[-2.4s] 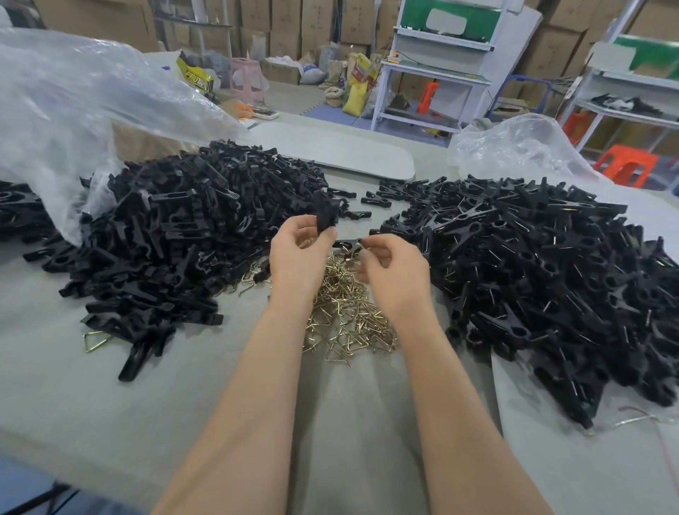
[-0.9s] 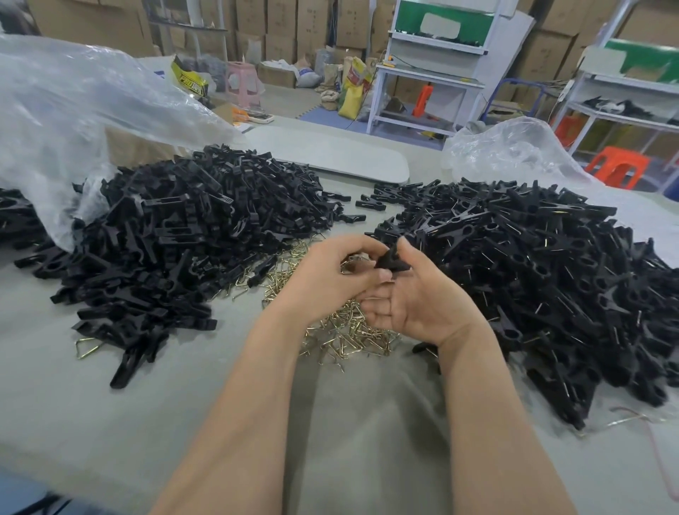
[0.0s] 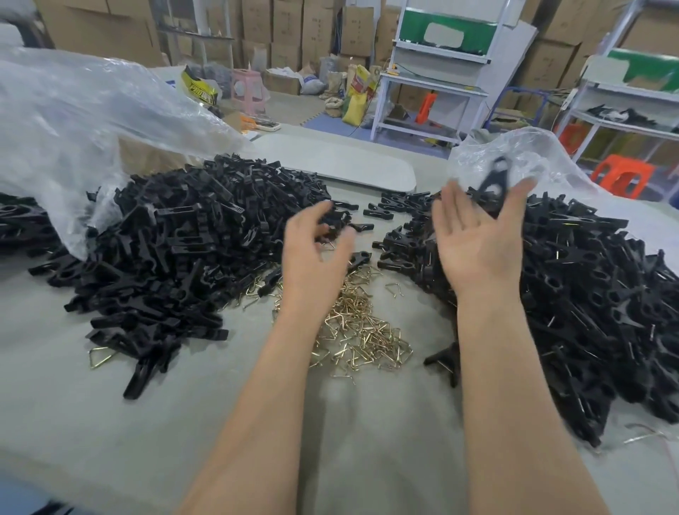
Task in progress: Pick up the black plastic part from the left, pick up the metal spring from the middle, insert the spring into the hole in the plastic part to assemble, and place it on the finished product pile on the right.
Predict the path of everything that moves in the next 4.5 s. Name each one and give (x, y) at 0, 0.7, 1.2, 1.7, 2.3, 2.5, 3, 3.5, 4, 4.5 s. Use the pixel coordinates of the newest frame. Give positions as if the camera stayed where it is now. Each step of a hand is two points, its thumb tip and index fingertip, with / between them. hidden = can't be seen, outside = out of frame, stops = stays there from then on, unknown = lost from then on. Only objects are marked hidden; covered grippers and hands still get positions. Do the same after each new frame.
black plastic clip half: hidden hidden (390, 263) (364, 261) (369, 247) (368, 249) (379, 250) (382, 238) (374, 244) (371, 252)
black plastic clip half: hidden hidden hidden (349, 271) (356, 245) (357, 250) (368, 256) (364, 238) (365, 243) (362, 247)
left hand: (352, 227)/(332, 195) (277, 219)/(271, 199) (293, 278)/(295, 267) (343, 238)/(355, 229) (352, 252)/(364, 237) (351, 242)/(357, 236) (357, 257)/(378, 237) (365, 247)/(365, 240) (367, 249)/(370, 244) (365, 242)/(370, 237)
right hand: (505, 181)/(451, 192) (298, 258)/(295, 248) (408, 253)/(387, 252) (368, 240)/(369, 238) (376, 252)/(378, 237) (374, 250)/(377, 235) (380, 253)/(384, 244) (384, 247)/(388, 230) (379, 249)/(381, 240) (376, 246)/(371, 243)

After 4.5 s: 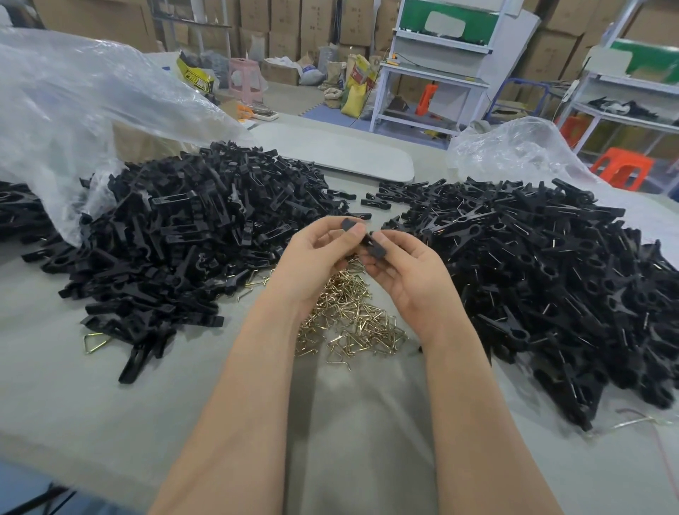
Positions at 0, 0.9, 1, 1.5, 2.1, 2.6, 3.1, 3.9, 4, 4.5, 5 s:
black plastic clip half: (367, 240) (299, 214) (304, 207) (317, 214) (322, 214) (376, 244) (393, 253) (392, 257) (465, 207) hidden hidden
black plastic clip half: (359, 235) (297, 212) (302, 205) (315, 212) (320, 212) (374, 243) (391, 252) (389, 255) (465, 207) hidden hidden
brass wire spring: hidden (342, 255) (343, 254) (349, 252) (356, 250) (391, 243) (399, 249) hidden hidden hidden hidden
left hand: (362, 230)/(366, 224) (297, 210)/(304, 205) (302, 212)/(310, 207) (315, 215)/(324, 219) (321, 214)/(325, 215) (363, 250)/(372, 230) (382, 262)/(393, 244) (395, 268)/(392, 232) (368, 224)/(345, 188) (243, 225)/(237, 208) (342, 221)/(341, 197)
right hand: (373, 234)/(367, 231) (349, 255)/(338, 253) (351, 259)/(344, 253) (356, 253)/(336, 249) (363, 241)/(363, 243) (396, 236)/(399, 243) (399, 235)/(391, 251) (389, 233)/(382, 252) (481, 180)/(444, 197) (289, 259)/(284, 243) (370, 222)/(367, 212)

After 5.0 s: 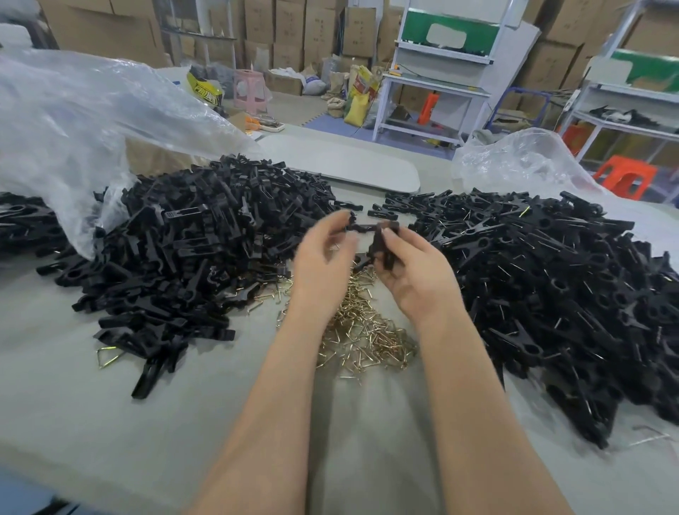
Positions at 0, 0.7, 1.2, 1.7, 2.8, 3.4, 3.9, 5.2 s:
black plastic clip half: (385, 242) (398, 252) (385, 243) (393, 264) (389, 244) (386, 249) (387, 252) (385, 257)
black plastic clip half: hidden (373, 245) (377, 246) (385, 258) (376, 245) (374, 246) (375, 247) (379, 250)
left hand: (352, 235)/(350, 210) (377, 256)/(378, 247) (377, 251)/(386, 243) (379, 263)/(392, 240) (378, 249)/(389, 244) (382, 251)/(392, 252) (385, 253)/(396, 241) (384, 249)/(395, 239)
right hand: (379, 236)/(377, 225) (397, 258)/(385, 240) (382, 254)/(386, 247) (394, 253)/(393, 253) (390, 252)/(392, 239) (391, 253)/(388, 242) stops

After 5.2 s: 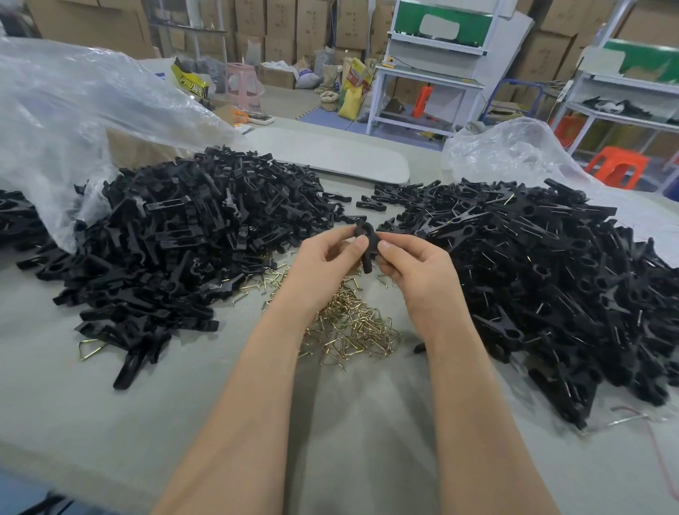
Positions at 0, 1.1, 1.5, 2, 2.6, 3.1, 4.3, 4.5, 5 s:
black plastic clip half: (368, 245) (320, 215) (377, 231) (383, 255) (400, 258) (383, 260) hidden hidden hidden
black plastic clip half: (362, 238) (318, 214) (374, 229) (380, 253) (398, 256) (382, 259) hidden hidden hidden
brass wire spring: hidden (357, 257) (394, 236) (393, 252) (404, 253) hidden hidden hidden hidden
left hand: (367, 237)/(377, 226) (319, 222)/(333, 219) (360, 238)/(358, 229) (372, 262)/(377, 247) (391, 271)/(394, 250) (402, 276)/(408, 252) (242, 227)/(235, 211) (242, 229)/(236, 211) (237, 230)/(229, 214)
right hand: (377, 244)/(371, 235) (361, 260)/(357, 254) (398, 235)/(398, 233) (396, 248)/(396, 257) (400, 235)/(354, 270) (387, 234)/(360, 274) (280, 254)/(272, 233) (291, 265)/(289, 255) (277, 256)/(280, 244)

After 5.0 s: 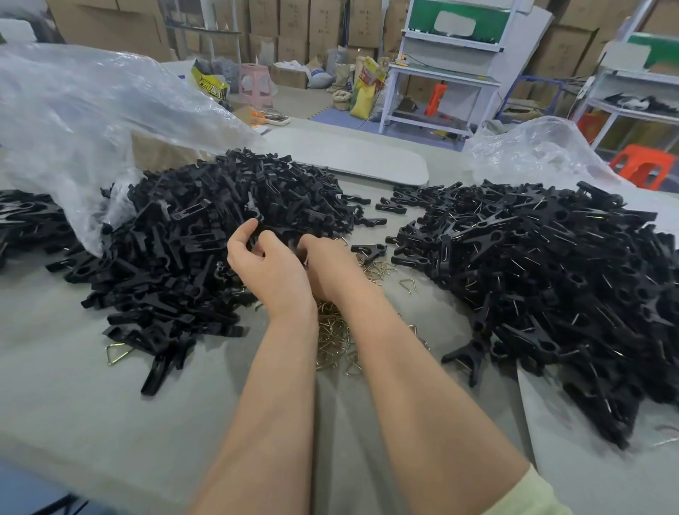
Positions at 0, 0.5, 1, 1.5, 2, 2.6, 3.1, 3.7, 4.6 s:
black plastic clip: hidden (390, 253) (380, 238) (384, 241) (383, 238) (390, 246) (317, 215) (325, 216) (336, 221)
left hand: (260, 235)/(253, 219) (383, 253)/(387, 239) (374, 241)/(366, 241) (375, 243)/(372, 232) (376, 243)/(378, 234) (389, 238)/(388, 235) (315, 220)/(319, 226) (329, 223)/(330, 222) (338, 227)/(340, 230)
right hand: (298, 261)/(301, 248) (397, 241)/(390, 240) (383, 245)/(387, 236) (386, 247)/(389, 234) (392, 247)/(389, 231) (397, 249)/(393, 243) (352, 287)/(355, 277) (369, 285)/(361, 265) (384, 276)/(364, 269)

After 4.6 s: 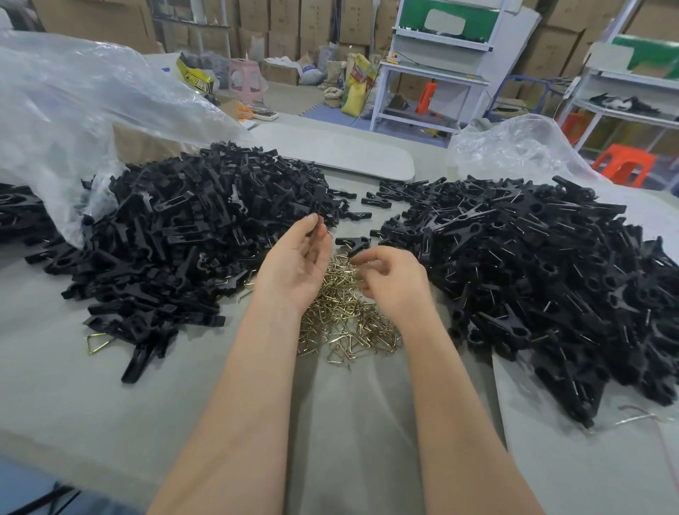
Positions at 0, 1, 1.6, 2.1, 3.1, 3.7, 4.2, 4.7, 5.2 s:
black plastic clip: (318, 212) (361, 235) (388, 251) (389, 258) (386, 269) (398, 267) (385, 266) hidden hidden
brass wire spring: (353, 265) (390, 243) (401, 249) (401, 254) (394, 265) hidden hidden hidden hidden
left hand: (319, 218)/(322, 221) (358, 241)/(357, 222) (381, 259)/(383, 240) (383, 266)/(386, 249) (384, 280)/(381, 268) (400, 276)/(403, 252) (396, 275)/(397, 237) (227, 229)/(227, 217) (217, 228)/(213, 215)
right hand: (366, 267)/(346, 260) (393, 243)/(394, 241) (401, 249)/(403, 249) (401, 256)/(405, 259) (390, 261)/(399, 263) (389, 247)/(364, 275) (378, 250)/(372, 272) (302, 263)/(281, 242) (247, 252)/(251, 217)

